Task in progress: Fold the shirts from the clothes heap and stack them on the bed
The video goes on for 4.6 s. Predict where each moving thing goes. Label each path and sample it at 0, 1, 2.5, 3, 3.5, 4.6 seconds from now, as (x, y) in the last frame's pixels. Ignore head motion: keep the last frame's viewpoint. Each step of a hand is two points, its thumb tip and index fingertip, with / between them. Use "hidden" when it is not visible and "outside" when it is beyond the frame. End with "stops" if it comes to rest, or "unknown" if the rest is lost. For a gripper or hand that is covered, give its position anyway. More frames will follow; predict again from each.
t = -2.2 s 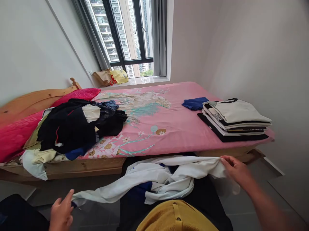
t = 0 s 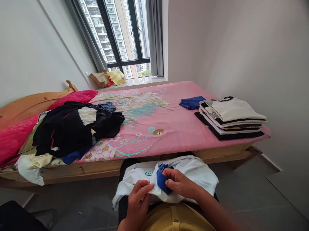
white polo shirt with blue collar: (164, 176) (163, 183) (174, 168) (159, 130) (154, 109) (159, 156)
left hand: (150, 192)/(156, 186) (159, 214)/(162, 220) (173, 125)/(172, 129) (141, 40)/(138, 43) outside (121, 115)/(120, 112)
right hand: (168, 184)/(165, 184) (199, 183)/(193, 184) (206, 174)/(204, 173) (153, 184)/(155, 155) (166, 129)/(161, 123) unknown

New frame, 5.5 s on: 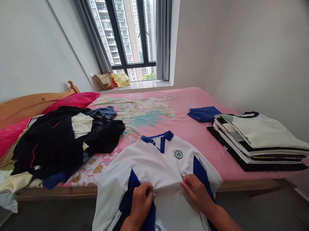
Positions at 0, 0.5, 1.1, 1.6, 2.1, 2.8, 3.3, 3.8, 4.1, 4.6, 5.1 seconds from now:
white polo shirt with blue collar: (164, 186) (161, 200) (163, 200) (162, 201) (161, 208) stops
left hand: (149, 191)/(153, 191) outside (155, 169)/(159, 167) (158, 171)/(160, 170) (159, 177)/(160, 171) (159, 177)/(160, 167) (159, 175)/(159, 172) (158, 174)/(159, 174) (157, 176)/(158, 175) (156, 174)/(157, 171) (157, 175)/(158, 172)
right hand: (183, 182)/(186, 187) (183, 230)/outside (162, 163)/(160, 161) (161, 162)/(160, 155) (160, 173)/(163, 173) (164, 171)/(165, 173) (165, 173)/(165, 173) (165, 172)/(163, 175) (164, 176)/(163, 175) (163, 175)/(162, 175) (162, 174)/(165, 176)

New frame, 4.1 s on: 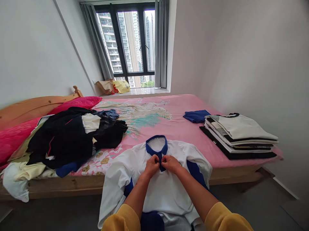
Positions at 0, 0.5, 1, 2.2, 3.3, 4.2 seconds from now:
right hand: (163, 163)/(162, 163) (163, 163)/(162, 164) (162, 163)/(164, 164) (163, 165)/(162, 163) (162, 162)/(163, 162) (160, 155)/(161, 156)

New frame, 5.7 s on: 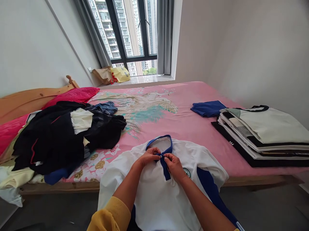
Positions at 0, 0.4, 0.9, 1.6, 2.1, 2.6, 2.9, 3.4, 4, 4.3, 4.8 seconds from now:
white polo shirt with blue collar: (162, 191) (161, 193) (161, 195) (162, 197) (162, 199) (162, 199) (162, 199) (166, 199) (165, 192) stops
left hand: (162, 158)/(160, 154) (162, 158)/(160, 154) (162, 160)/(160, 155) (161, 160)/(160, 156) (161, 160)/(157, 156) (162, 161)/(159, 155) (161, 157)/(159, 155) (128, 155)/(128, 153) (132, 156)/(134, 153) (132, 156)/(134, 150) (129, 153)/(131, 154)
right hand: (164, 157)/(163, 157) (164, 158)/(163, 157) (162, 158)/(163, 158) (163, 160)/(163, 161) (162, 161)/(163, 162) (162, 159)/(164, 163) (162, 156)/(163, 159) (188, 153)/(187, 153) (181, 143)/(179, 142) (182, 141)/(182, 141) (186, 141)/(184, 141)

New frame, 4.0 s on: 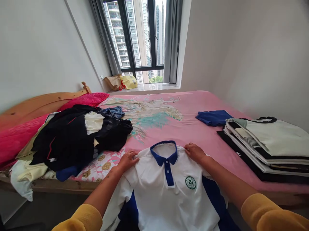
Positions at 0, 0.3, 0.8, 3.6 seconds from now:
white polo shirt with blue collar: (169, 199) (170, 198) (169, 198) (119, 142)
right hand: (187, 150)/(185, 149) (188, 148)/(187, 148) (191, 148)/(190, 148) (197, 15)/(184, 51)

